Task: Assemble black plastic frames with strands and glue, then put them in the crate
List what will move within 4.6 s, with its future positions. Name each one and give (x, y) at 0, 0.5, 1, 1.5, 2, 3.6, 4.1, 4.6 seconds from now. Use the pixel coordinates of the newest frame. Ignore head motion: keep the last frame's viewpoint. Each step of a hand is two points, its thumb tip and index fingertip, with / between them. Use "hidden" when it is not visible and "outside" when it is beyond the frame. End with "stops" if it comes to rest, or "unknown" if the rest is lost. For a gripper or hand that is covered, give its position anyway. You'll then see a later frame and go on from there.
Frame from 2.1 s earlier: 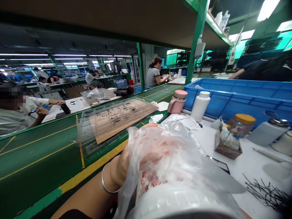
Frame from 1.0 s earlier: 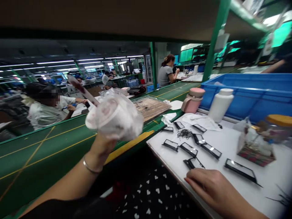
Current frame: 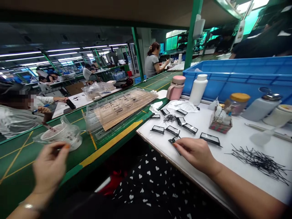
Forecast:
black plastic frame with clear window: (210, 139) (210, 139) (210, 139) (221, 141) (223, 115) (219, 117) (221, 118) (224, 120)
translucent squeeze glue bottle: (261, 138) (261, 138) (261, 138) (261, 138) hidden outside (287, 123) (272, 128)
left hand: (83, 144)/(82, 142) (169, 144)/(174, 144) (202, 140)/(202, 143) (213, 135)/(212, 140) (221, 110)/(216, 113) (216, 116)/(215, 120) (217, 116)/(215, 120) (220, 118)/(217, 122)
right hand: (177, 145)/(177, 148) (197, 125)/(196, 131) outside outside (248, 106)/(236, 113) (282, 115)/outside unknown

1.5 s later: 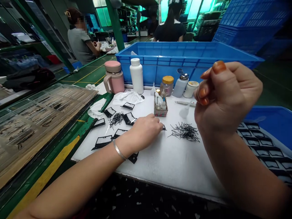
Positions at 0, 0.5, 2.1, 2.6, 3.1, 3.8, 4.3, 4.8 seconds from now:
black plastic frame with clear window: (163, 128) (157, 105) (155, 109) (156, 110) (158, 112) stops
translucent squeeze glue bottle: (184, 112) hidden (198, 95) (194, 103) (188, 117) (185, 117) (184, 117) hidden
left hand: (155, 127)/(156, 132) (151, 105)/(149, 107) (150, 111)/(151, 115) (151, 111)/(151, 115) (153, 113)/(153, 117) stops
right hand: (215, 61)/(204, 80) (170, 94)/(165, 101) (190, 95)/(194, 86) unknown

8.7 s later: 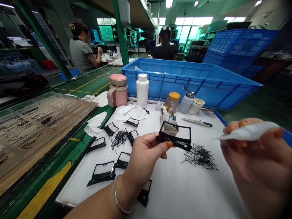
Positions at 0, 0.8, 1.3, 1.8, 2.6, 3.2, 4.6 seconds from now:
black plastic frame with clear window: (175, 136) (150, 119) (158, 123) (172, 138) (178, 142) (179, 144) (176, 138)
thin metal pin tool: hidden (209, 110) (176, 117) (212, 134) (197, 134) (194, 136) (232, 133)
left hand: (174, 142)/(174, 143) (151, 126)/(149, 127) (158, 128)/(157, 131) (172, 140)/(172, 143) (175, 146)/(179, 146) (176, 148)/(180, 150) (173, 142)/(176, 145)

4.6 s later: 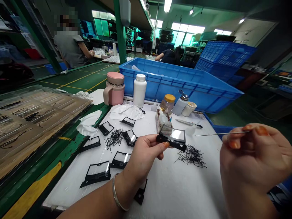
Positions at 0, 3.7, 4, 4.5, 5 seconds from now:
black plastic frame with clear window: (172, 137) (163, 130) (172, 135) (177, 143) (181, 152)
left hand: (170, 142)/(172, 145) (164, 139)/(157, 141) (171, 142)/(171, 141) (176, 150)/(178, 144) (179, 153)/(179, 142)
right hand: (250, 129)/(250, 129) (250, 169)/(219, 147) (193, 135)/(191, 135) (186, 146)/(197, 154) (190, 141)/(187, 147)

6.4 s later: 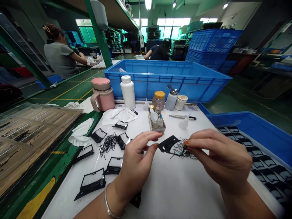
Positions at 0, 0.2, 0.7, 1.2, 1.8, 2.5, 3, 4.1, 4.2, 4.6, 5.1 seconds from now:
black plastic frame with clear window: (172, 146) (172, 148) (168, 153) (166, 157) (168, 154) (169, 153) (169, 153) (168, 145) (167, 145) (165, 142) (162, 139)
left hand: (155, 145)/(163, 137) (158, 143)/(161, 144) (160, 148)/(164, 143) (162, 150)/(164, 149) (156, 146)/(166, 145) (154, 150)/(168, 149) (154, 149)/(167, 147) (163, 146)/(166, 143) (162, 146)/(164, 145) (160, 144)/(160, 142) (158, 140)/(157, 139)
right hand: (189, 147)/(187, 146) (190, 150)/(184, 150) (185, 155)/(177, 157) (183, 159)/(175, 160) (186, 154)/(177, 156) (186, 154)/(179, 153) (187, 154)/(179, 155) (175, 143)/(179, 148) (174, 143)/(179, 147) (177, 137)/(174, 144) (176, 139)/(175, 146)

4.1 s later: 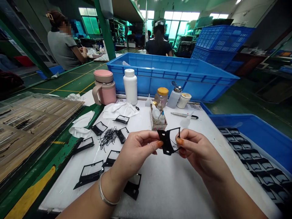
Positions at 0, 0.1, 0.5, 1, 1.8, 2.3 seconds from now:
black plastic frame with clear window: (169, 141) (168, 141) (166, 138) (164, 135) (162, 133) (156, 127)
left hand: (165, 142)/(168, 139) (163, 142)/(165, 141) (161, 139)/(161, 138) (159, 135)/(159, 134) (157, 134)/(157, 132) (152, 130)/(151, 127)
right hand: (177, 140)/(181, 144) (176, 139)/(180, 144) (180, 133)/(175, 140) (178, 135)/(177, 143) (181, 135)/(176, 138) (184, 133)/(178, 133)

